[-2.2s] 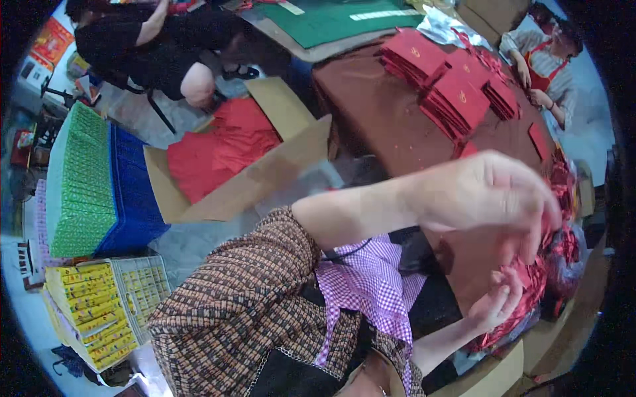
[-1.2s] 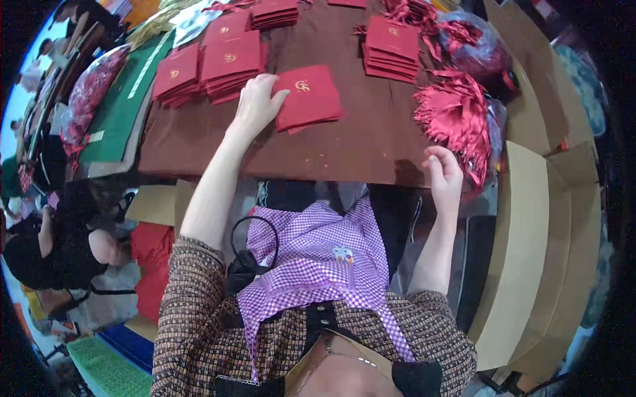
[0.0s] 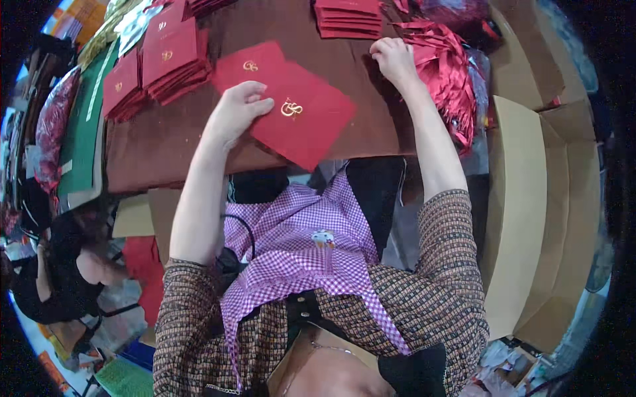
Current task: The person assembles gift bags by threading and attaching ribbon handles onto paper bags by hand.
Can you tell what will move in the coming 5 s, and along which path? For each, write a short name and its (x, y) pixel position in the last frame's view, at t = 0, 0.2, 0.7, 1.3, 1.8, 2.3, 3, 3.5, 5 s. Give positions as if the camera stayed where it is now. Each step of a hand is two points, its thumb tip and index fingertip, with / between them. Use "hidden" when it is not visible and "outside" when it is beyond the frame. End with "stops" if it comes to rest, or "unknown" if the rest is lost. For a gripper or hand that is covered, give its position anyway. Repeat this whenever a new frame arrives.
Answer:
red paper gift bag with gold logo: (301, 113) (308, 132) (316, 151) (315, 157) (316, 159) (312, 157) (307, 155) (331, 150) (348, 111)
red satin ribbon handle: hidden (369, 51) (365, 76) (358, 82) (358, 81) (354, 85) (353, 77) (355, 82) (368, 92)
open cardboard box of red bags: (144, 248) (144, 248) (144, 248) (144, 248) (144, 248) (144, 248) (144, 248) (144, 248) (170, 304)
left hand: (272, 102)/(270, 91) (281, 117)/(278, 104) (297, 126)/(295, 116) (298, 127)/(294, 114) (299, 129)/(293, 114) (294, 127)/(291, 111) (296, 123)/(301, 107) (310, 114)/(314, 110) (138, 209)/(135, 204)
right hand: (377, 55)/(376, 52) (369, 48)/(365, 44) (318, 109)/(316, 105) (312, 117)/(312, 115) (309, 117)/(311, 116) (304, 115)/(308, 108) (306, 110)/(305, 98) (319, 111)/(312, 101) (362, 84)/(358, 83)

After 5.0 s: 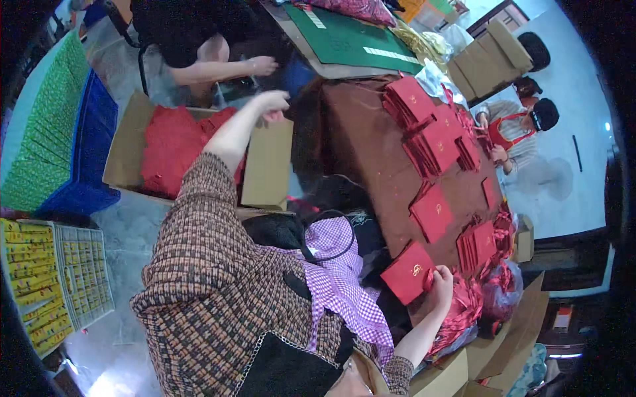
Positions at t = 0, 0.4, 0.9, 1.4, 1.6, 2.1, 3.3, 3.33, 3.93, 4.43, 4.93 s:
red satin ribbon handle: (429, 280) (429, 280) (428, 273) (427, 275) (426, 275) (426, 258) (438, 261) (436, 259) (431, 269) (435, 270) (438, 270)
open cardboard box of red bags: (197, 157) (200, 155) (363, 214) stops
left hand: (290, 111)/(291, 105) (300, 118)/(297, 119) (426, 242)/(428, 241) (429, 258)/(433, 260) (426, 259)/(429, 260) (428, 235)/(428, 232) (406, 250)/(410, 247) (405, 250)/(411, 247) (406, 254)/(412, 248) (411, 256)/(416, 252) (415, 258)/(422, 250)
right hand: (433, 274)/(432, 272) (436, 276)/(435, 276) (434, 267)/(435, 264) (436, 269)/(438, 266) (434, 269)/(436, 265) (429, 271)/(429, 268) (437, 271)/(438, 268) (430, 270)/(431, 267) (413, 263)/(415, 262) (414, 265)/(417, 265) (418, 266)/(418, 271)

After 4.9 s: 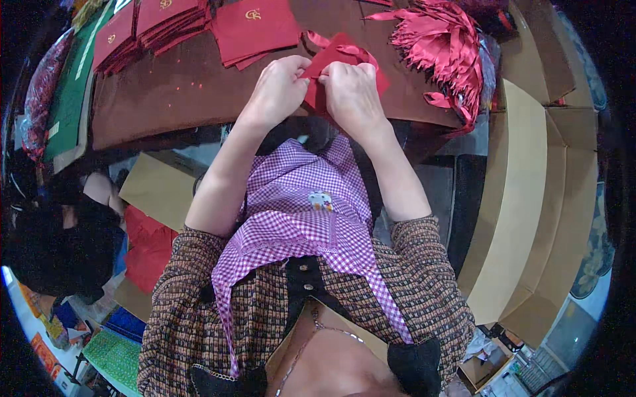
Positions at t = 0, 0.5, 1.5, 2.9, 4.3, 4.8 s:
red paper gift bag with gold logo: (333, 77) (330, 76) (329, 70) (334, 117) (322, 109) (341, 127)
red satin ribbon handle: (350, 51) (347, 50) (349, 48) (329, 94) (321, 73) (339, 75)
left hand: (307, 79)/(305, 60) (307, 78)/(308, 63) (301, 72)/(307, 62) (261, 48)/(267, 45) (296, 85)/(307, 71) (320, 99)/(332, 91)
right hand: (323, 79)/(331, 81) (324, 82)/(330, 81) (331, 68)/(327, 57) (342, 88)/(339, 86) (364, 45)/(362, 48) (336, 65)/(339, 70)

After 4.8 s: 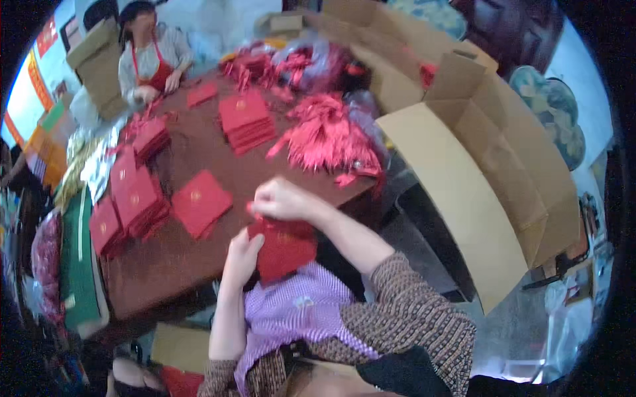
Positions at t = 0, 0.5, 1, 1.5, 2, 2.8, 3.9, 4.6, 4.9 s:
red paper gift bag with gold logo: (283, 246) (249, 229) (253, 226) (245, 218) (251, 226) (260, 239) (262, 241) (262, 232) (263, 234)
red satin ribbon handle: (260, 214) (233, 207) (233, 204) (207, 213) (215, 214) (218, 220) (220, 221) (254, 259) (254, 264)
red satin ribbon handle: hidden hidden hidden hidden (281, 140) (275, 170) (274, 173) (275, 176) (276, 179)
left hand: (259, 236)/(264, 227) (224, 228)/(226, 217) (219, 225)/(225, 212) (219, 228)/(216, 230) (229, 226)/(227, 221) (243, 224)/(239, 220) (244, 222)/(240, 219) (239, 220)/(242, 215) (244, 222)/(247, 214)
right hand: (254, 210)/(260, 211) (280, 231)/(270, 206) (287, 234)/(270, 217) (274, 194)/(272, 186) (263, 157)/(263, 155) (250, 212)/(249, 209) (249, 214)/(252, 212) (251, 213)/(254, 213) (254, 216)/(255, 213)

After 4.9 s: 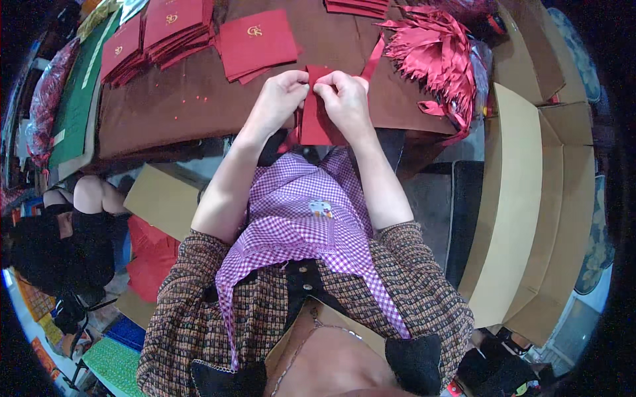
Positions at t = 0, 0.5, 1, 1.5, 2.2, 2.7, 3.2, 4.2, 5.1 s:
red paper gift bag with gold logo: (319, 111) (330, 113) (327, 117) (327, 109) (325, 107) (329, 98) (327, 98) (329, 92) (331, 108)
red satin ribbon handle: (289, 139) (285, 71) (292, 74) (289, 70) (295, 63) (298, 65) (297, 65) (300, 60) (307, 57)
red satin ribbon handle: (372, 62) (379, 47) (302, 68) (343, 74) (331, 69) (327, 76) (328, 74) (329, 71) (319, 86)
left hand: (305, 86)/(312, 79) (309, 79)/(308, 76) (259, 61)/(261, 62) (296, 104)/(286, 93) (290, 85)/(286, 84) (291, 96)/(295, 87) (291, 93)/(293, 84) (294, 91)/(294, 81) (301, 91)/(303, 81)
right hand: (321, 86)/(323, 83) (327, 69)/(314, 61) (332, 68)/(331, 67) (361, 40)/(374, 39) (341, 78)/(337, 71) (312, 100)/(315, 96) (310, 97)/(315, 94) (311, 97)/(321, 98) (327, 86)/(318, 74)

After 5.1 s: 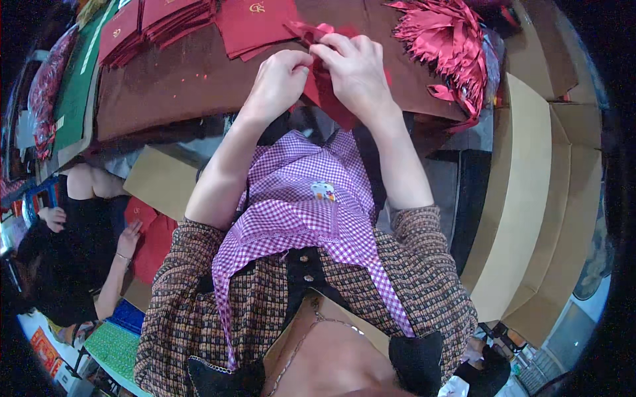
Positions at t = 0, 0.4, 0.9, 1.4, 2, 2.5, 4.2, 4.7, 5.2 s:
red paper gift bag with gold logo: (335, 84) (336, 96) (335, 109) (337, 97) (327, 111) (321, 103) outside outside outside
red satin ribbon handle: (310, 33) (322, 30) (322, 39) (321, 51) (313, 54) (333, 60) hidden hidden hidden
red satin ribbon handle: (323, 62) (329, 86) (328, 96) (335, 81) (339, 96) (326, 78) outside outside outside
left hand: (304, 66)/(306, 57) (308, 70)/(314, 64) (311, 79)/(310, 79) (267, 60)/(275, 66) (303, 95)/(312, 93) (285, 86)/(295, 85) outside outside outside
right hand: (331, 62)/(322, 49) (332, 66)/(328, 64) (331, 78)/(330, 75) (340, 70)/(339, 66) (326, 48)/(329, 52) (350, 48)/(358, 65) outside outside outside

